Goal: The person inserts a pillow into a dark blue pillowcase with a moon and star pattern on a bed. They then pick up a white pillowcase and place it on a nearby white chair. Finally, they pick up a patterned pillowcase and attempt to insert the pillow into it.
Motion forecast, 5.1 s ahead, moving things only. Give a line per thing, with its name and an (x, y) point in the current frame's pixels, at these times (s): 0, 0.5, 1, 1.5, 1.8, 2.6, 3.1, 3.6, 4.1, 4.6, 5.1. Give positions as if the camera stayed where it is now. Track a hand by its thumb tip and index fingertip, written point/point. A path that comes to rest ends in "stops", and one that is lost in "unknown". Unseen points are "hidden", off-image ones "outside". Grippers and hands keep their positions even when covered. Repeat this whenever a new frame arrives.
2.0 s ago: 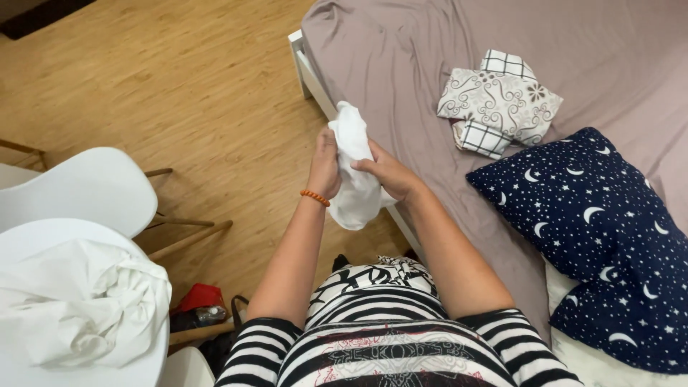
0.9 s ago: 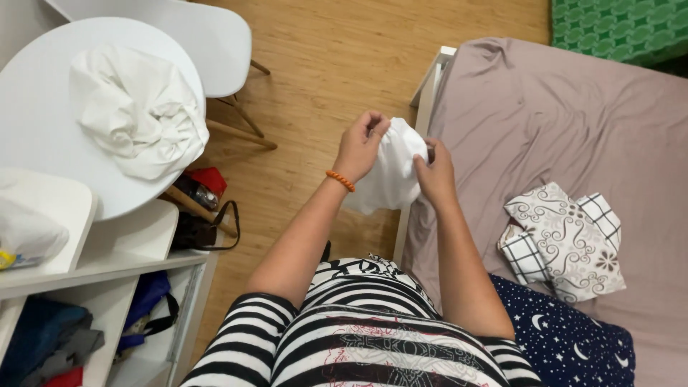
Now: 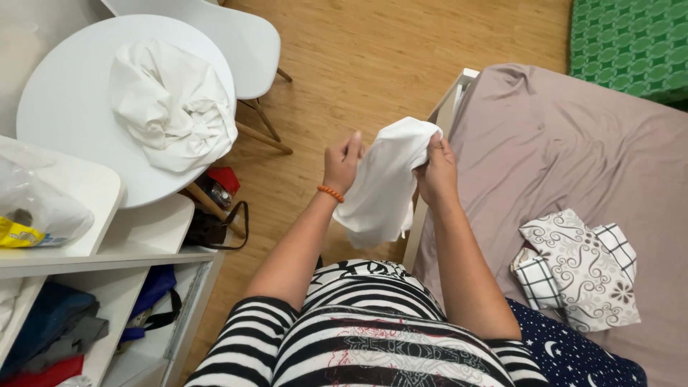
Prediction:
white pillowcase: (385, 181) (387, 173) (361, 158) (319, 174) (271, 173) (117, 104) outside (134, 148) (103, 128) (150, 124) (150, 124)
left hand: (358, 139)/(359, 157) (378, 192)/(381, 175) (352, 173)/(351, 141) (266, 147)/(283, 148) (227, 138)/(244, 143) (67, 130)/(84, 117) outside (152, 189)/(151, 171) (126, 166)/(120, 141) (217, 185)/(194, 157) (326, 186)/(318, 151)
right hand: (437, 132)/(420, 130) (406, 128)/(388, 126) (389, 115)/(370, 109) (340, 129)/(334, 123) (271, 168)/(265, 160) (101, 96)/(90, 66) (70, 137)/outside (187, 204)/(168, 187) (152, 174)/(139, 160) (226, 185)/(234, 152) (331, 187)/(347, 161)

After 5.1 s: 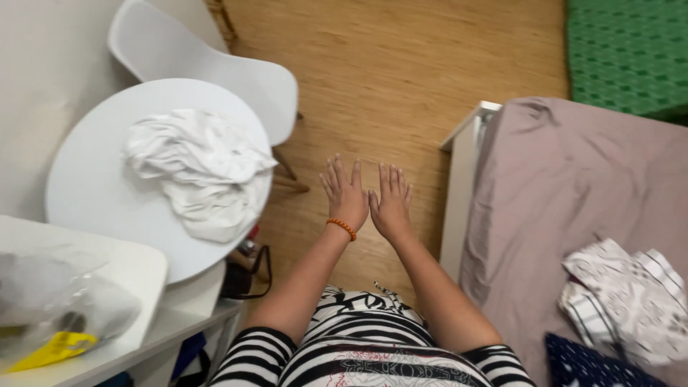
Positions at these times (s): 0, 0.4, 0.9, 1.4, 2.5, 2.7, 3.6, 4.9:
navy moon-and-star pillow: (602, 368) (602, 368) (602, 368) (602, 368) (602, 368) (602, 368) (590, 323) (684, 335)
left hand: (366, 190)/(355, 158) (465, 195)/(468, 158) (532, 198)/(562, 173) (546, 204)/(589, 193) (592, 275)/(635, 257) (585, 275)/(630, 260) (613, 240)/(665, 232) (652, 300)/(644, 271)
right hand: (370, 191)/(383, 164) (469, 196)/(490, 173) (536, 204)/(570, 193) (547, 212)/(580, 215) (622, 291)/outside (622, 302)/outside (602, 302)/(651, 312) outside

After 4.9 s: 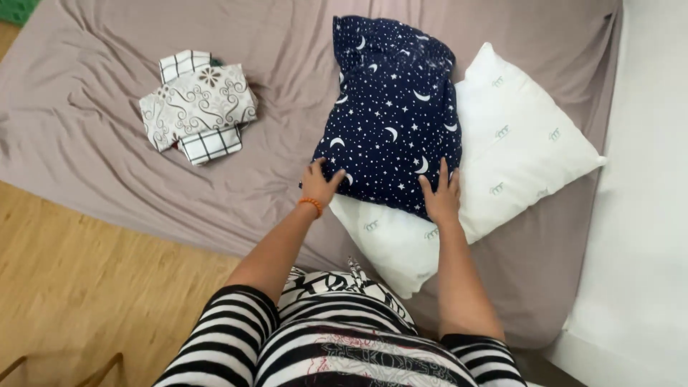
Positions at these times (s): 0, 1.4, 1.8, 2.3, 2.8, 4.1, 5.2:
navy moon-and-star pillow: (392, 120) (364, 111) (360, 106) (400, 161) (405, 156) outside (359, 125)
left hand: (343, 172)/(322, 158) (326, 182)/(335, 167) (330, 148)/(334, 156) (382, 243)/(382, 230) (315, 144)/(316, 155) (349, 26)/(345, 7) (338, 117)/(343, 107)
right hand: (421, 176)/(445, 158) (416, 177)/(431, 161) (396, 152)/(423, 130) (496, 157)/(522, 132) (404, 157)/(423, 145) (445, 35)/(451, 12) (403, 133)/(428, 116)

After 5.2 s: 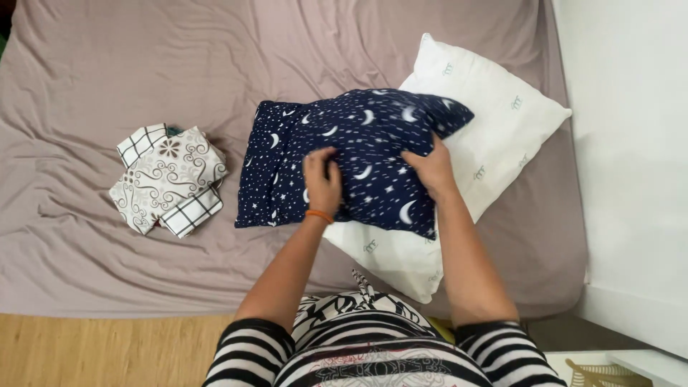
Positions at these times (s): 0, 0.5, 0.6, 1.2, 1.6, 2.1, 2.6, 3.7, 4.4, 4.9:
navy moon-and-star pillow: (353, 159) (361, 162) (362, 159) (365, 184) stops
gray swirl-patterned pillowcase: (168, 180) (168, 180) (168, 180) (168, 180) (168, 180) (168, 180) (168, 180) (168, 180) (99, 209) (75, 225)
left hand: (331, 162)/(332, 150) (351, 190)/(345, 163) (362, 203)/(351, 167) (348, 238)/(345, 205) (332, 256)/(326, 222) (308, 302)/(286, 271) (274, 332)/(245, 301) (198, 329)/(162, 304) (174, 244)/(176, 237) (133, 248)/(159, 234)
right hand: (401, 155)/(417, 127) (443, 175)/(460, 148) (432, 161)/(453, 126) (373, 190)/(378, 163) (374, 214)/(383, 184) (331, 290)/(327, 258) (286, 345)/(276, 309) (208, 304)/(198, 270) (181, 228)/(181, 214) (177, 238)/(174, 231)

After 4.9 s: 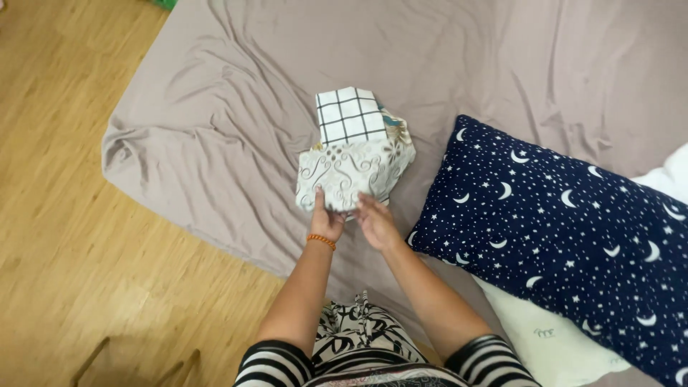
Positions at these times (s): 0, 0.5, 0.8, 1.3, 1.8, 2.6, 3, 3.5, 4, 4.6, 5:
gray swirl-patterned pillowcase: (349, 172) (370, 226) (353, 271) (358, 294) (428, 334) outside outside (436, 343) (426, 308) (397, 323) (404, 323)
left hand: (318, 189)/(336, 187) (341, 232)/(348, 219) (327, 312)/(346, 302) (357, 330)/(349, 306) (403, 300)/(411, 295) (472, 371)/(470, 356) outside/(494, 377) (398, 274)/(405, 250) (328, 232)/(325, 221) (463, 351)/(454, 338) (424, 314)/(422, 311)
right hand: (361, 203)/(359, 195) (381, 238)/(361, 233) (376, 266)/(357, 250) (380, 301)/(358, 279) (463, 350)/(441, 318) outside outside/(475, 384) (538, 363)/(537, 348) (584, 367)/(575, 338) (487, 335)/(484, 338) (492, 314)/(482, 308)

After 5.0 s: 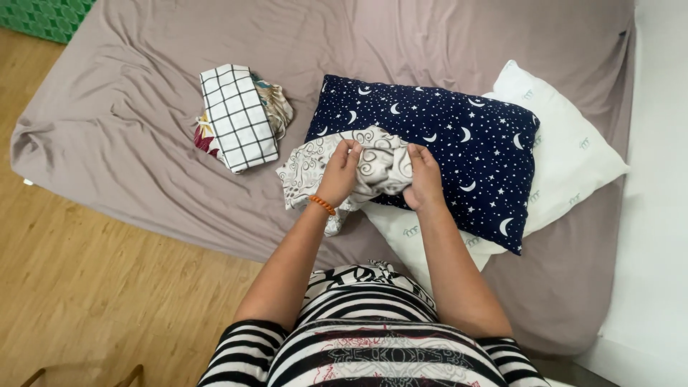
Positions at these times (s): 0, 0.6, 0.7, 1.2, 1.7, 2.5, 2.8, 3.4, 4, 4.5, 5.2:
gray swirl-patterned pillowcase: (349, 170) (362, 157) (367, 162) (338, 185) (348, 160) (253, 52) (286, 41) (316, 127) (301, 106) (286, 84) (284, 97)
left hand: (360, 148)/(360, 152) (278, 131)/(281, 120) (262, 131)/(263, 123) (384, 169)/(395, 133) (362, 122)/(377, 119) (100, 53)/(83, 31) (185, 110)/(173, 94) (285, 189)/(281, 183) (238, 126)/(253, 139) (258, 149)/(262, 143) (252, 147)/(260, 147)
right hand: (413, 145)/(406, 145) (477, 128)/(469, 129) (513, 134)/(502, 133) (373, 142)/(377, 118) (366, 162)/(381, 142) outside (418, 31)/(419, 27) (410, 148)/(415, 141) (373, 76)/(364, 76) (345, 172)/(363, 126) (379, 174)/(365, 144)

